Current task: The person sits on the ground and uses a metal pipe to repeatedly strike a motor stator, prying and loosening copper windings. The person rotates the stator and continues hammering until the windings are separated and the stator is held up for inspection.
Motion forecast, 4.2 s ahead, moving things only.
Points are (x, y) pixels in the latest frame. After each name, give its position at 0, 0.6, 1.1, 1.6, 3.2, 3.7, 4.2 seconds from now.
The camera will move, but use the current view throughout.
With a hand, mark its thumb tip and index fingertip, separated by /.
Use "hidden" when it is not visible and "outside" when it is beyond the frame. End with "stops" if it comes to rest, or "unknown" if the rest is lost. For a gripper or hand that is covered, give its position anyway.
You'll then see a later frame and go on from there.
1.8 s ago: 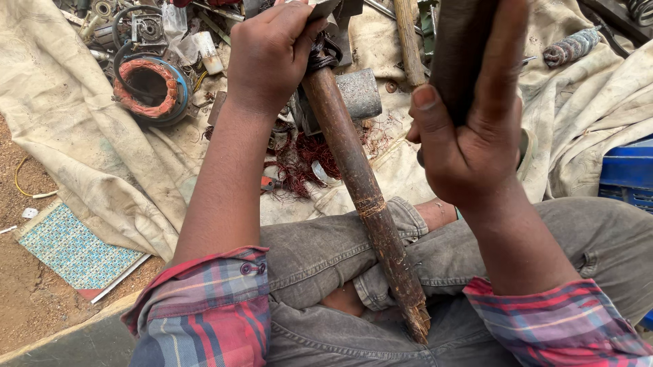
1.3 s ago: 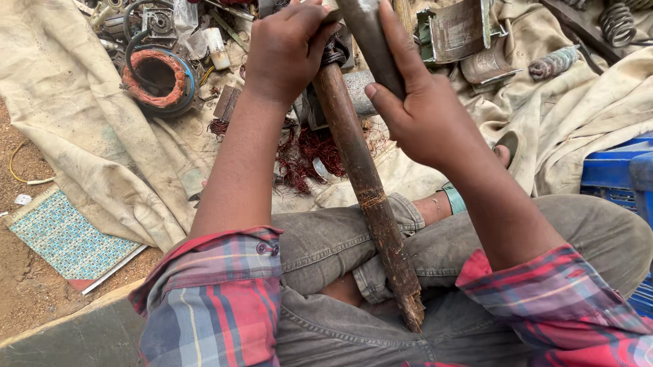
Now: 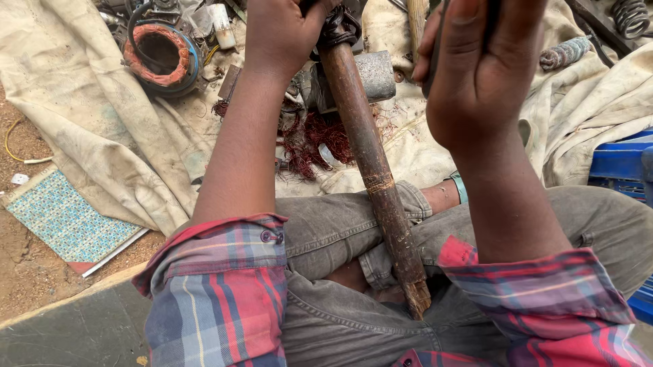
dark metal pipe: (454, 25) (476, 66) (456, 67) (400, 16) (406, 18) (431, 82) (433, 84)
silver motor stator: (337, 18) (337, 1) (338, 18) (338, 18) (338, 18) outside (330, 14)
left hand: outside outside outside outside (335, 3)/outside outside (342, 2)/outside
right hand: outside (463, 93)/(451, 95) (449, 94)/(430, 97) (403, 51)/outside (395, 43)/(402, 34) (405, 130)/(409, 120) (409, 121)/(407, 120)

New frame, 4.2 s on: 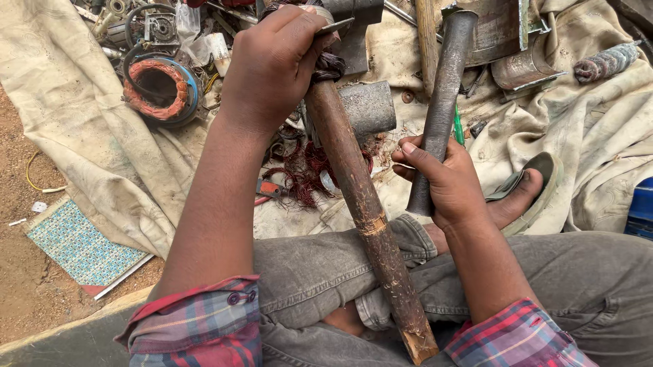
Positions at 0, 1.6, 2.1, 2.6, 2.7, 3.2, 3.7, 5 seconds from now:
dark metal pipe: (442, 110) (502, 113) (441, 63) (392, 127) stops
flat metal blade: (335, 25) hidden hidden hidden outside (209, 35) (281, 78) (323, 98)
silver motor stator: (322, 43) (322, 43) (306, 33) (307, 28) (303, 27) (329, 69) stops
bunch of dark copper wire: (329, 66) (329, 66) (329, 66) (320, 62) (325, 68) (380, 59) (380, 134) (324, 59)
left hand: (331, 37)/(327, 26) (329, 29)/(321, 22) (320, 16)/(293, 8) outside outside (216, 24)/(232, 27) (288, 74)/(294, 70) (333, 109)/(330, 122)
right hand: (415, 150)/(413, 147) (387, 80)/outside (436, 111)/(459, 70) (332, 81)/(348, 46) (314, 89)/(335, 54) (379, 55)/(397, 55) (402, 127)/(403, 115) (338, 41)/(333, 48)

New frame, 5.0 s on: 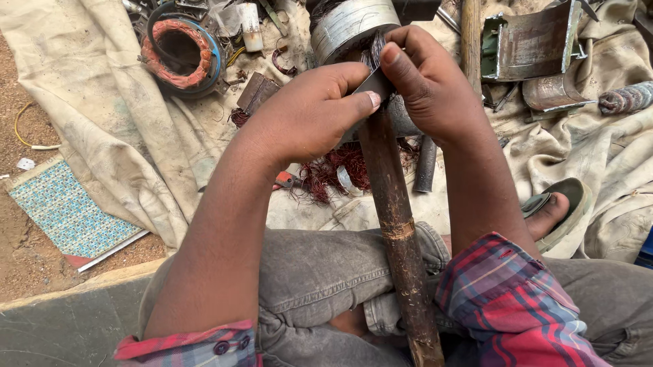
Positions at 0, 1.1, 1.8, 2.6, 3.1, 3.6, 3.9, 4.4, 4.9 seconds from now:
dark metal pipe: (428, 148) (428, 148) (428, 148) (428, 148) (428, 148) (428, 148) (428, 148) (443, 126) (527, 108)
flat metal blade: (369, 92) hidden hidden hidden hidden hidden hidden (403, 33) (393, 35)
bunch of dark copper wire: (382, 51) (415, 78) (405, 101) (529, 163) (407, 170) (411, 149) stops
left hand: (380, 105)/(370, 119) (424, 14)/(420, 20) (403, 7)/(402, 20) (353, 23)/(349, 48) unknown
right hand: (401, 33)/(384, 40) (410, 50)/(398, 67) (401, 97)/(393, 114) (519, 188)/(500, 200) (399, 182)/(397, 173) (417, 162)/(409, 143) (434, 145)/(449, 130) (419, 165)/(450, 127) (470, 110)/(470, 111)

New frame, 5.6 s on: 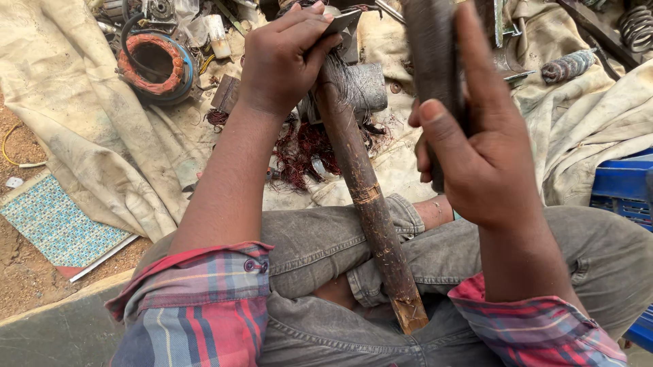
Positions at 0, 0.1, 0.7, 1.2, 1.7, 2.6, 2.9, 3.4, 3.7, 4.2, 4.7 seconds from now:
dark metal pipe: (434, 61) (525, 67) (449, 56) (452, 65) (489, 54) (560, 80) (513, 82) (503, 87) (492, 76) (481, 88) (509, 84)
flat metal blade: (342, 21) (342, 21) (337, 17) (323, 24) (351, 23) (326, 29) (320, 31) (311, 33) (319, 37) stops
left hand: (333, 39)/(327, 26) (336, 35)/(331, 21) (331, 35)/(327, 28) (332, 26)/(330, 16) (344, 35)/(339, 23) (332, 32)/(333, 25) (321, 21)/(315, 19) (325, 40)/(321, 32) (324, 42)/(328, 29) (333, 41)/(328, 37) (321, 41)/(322, 33)
right hand: (424, 99)/(469, 0) (415, 89)/outside (420, 103)/(461, 19) (440, 85)/(440, 45) (468, 85)/(507, 40) (512, 79)/(542, 18) (490, 81)/(490, 72) (474, 75)/(471, 73) (437, 95)/(478, 46) (396, 103)/(458, 36) (416, 115)/(488, 60)

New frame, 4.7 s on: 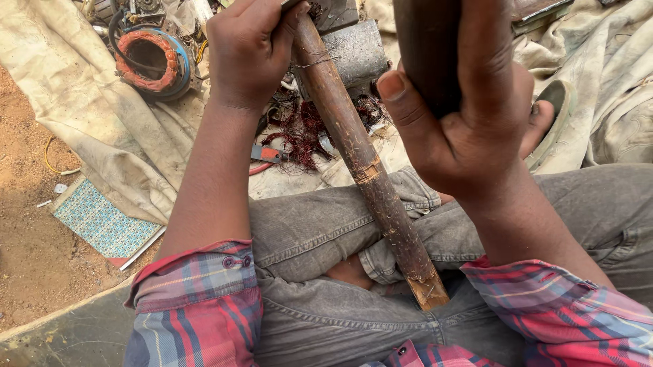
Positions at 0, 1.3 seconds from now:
dark metal pipe: (428, 51) (370, 67)
left hand: (297, 6)/outside (292, 13)/(288, 18)
right hand: (395, 83)/(456, 4) (363, 93)/(390, 39)

